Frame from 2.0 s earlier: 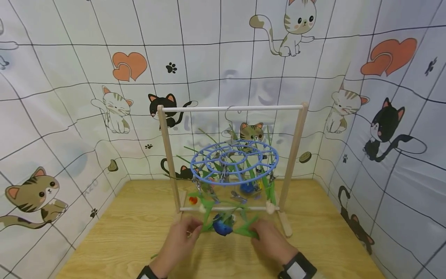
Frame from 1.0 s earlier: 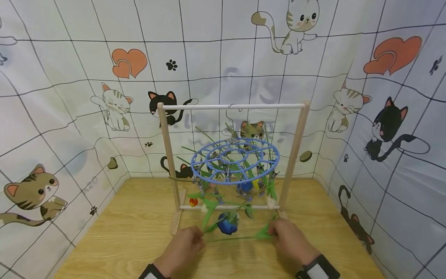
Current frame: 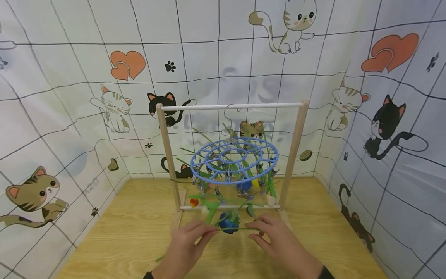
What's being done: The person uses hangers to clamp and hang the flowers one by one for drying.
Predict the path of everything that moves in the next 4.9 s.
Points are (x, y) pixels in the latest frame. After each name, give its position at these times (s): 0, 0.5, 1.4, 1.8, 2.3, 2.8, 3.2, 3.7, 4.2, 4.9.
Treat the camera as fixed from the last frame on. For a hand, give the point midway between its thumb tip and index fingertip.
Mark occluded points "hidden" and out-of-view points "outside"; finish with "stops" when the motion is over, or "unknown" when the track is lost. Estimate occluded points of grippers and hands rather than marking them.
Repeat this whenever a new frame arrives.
white tulip with green leaves: (249, 229) (255, 225) (274, 218) (267, 215) (258, 213) (242, 212) (233, 207) (224, 207) (223, 207) (221, 208)
left hand: (219, 234) (234, 222) (220, 191) (209, 187) (189, 188) (213, 203) (219, 188) (222, 190) (224, 193) (221, 195)
right hand: (250, 233) (259, 227) (277, 210) (275, 210) (269, 210) (253, 209) (246, 202) (239, 199) stops

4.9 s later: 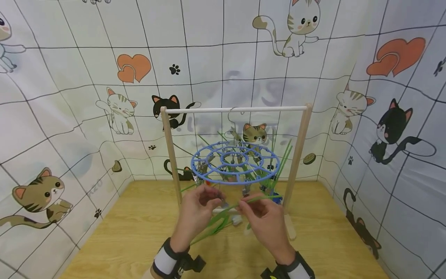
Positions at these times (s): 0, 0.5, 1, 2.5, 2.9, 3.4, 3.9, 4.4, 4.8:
white tulip with green leaves: (224, 211) (221, 206) (217, 206) (213, 206) stops
pale blue flower with green stem: (217, 230) (217, 230) (217, 230) (217, 230) (214, 231) (218, 239) (242, 244) (253, 247) (266, 236)
left hand: (224, 198) (222, 197) (221, 195) (193, 242) (194, 246) (203, 243) (216, 242) (222, 237) (231, 225)
right hand: (243, 203) (240, 202) (239, 206) (223, 237) (220, 239) (216, 241) (218, 243) (232, 240) (246, 225)

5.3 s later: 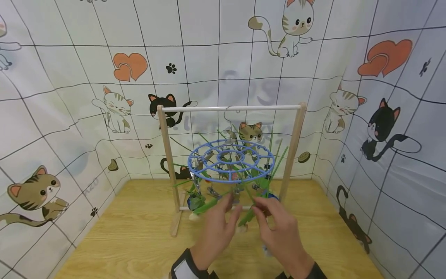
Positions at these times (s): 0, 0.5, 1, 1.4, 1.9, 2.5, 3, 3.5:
pale blue flower with green stem: (259, 212) (246, 219) (242, 218) (237, 213) (231, 210) (228, 207) (226, 205) (224, 203)
left hand: (242, 199) (239, 190) (240, 189) (236, 192) (226, 194) (223, 197) (223, 194) (221, 192)
right hand: (256, 206) (253, 201) (250, 205) (249, 203) (246, 203) (245, 202) stops

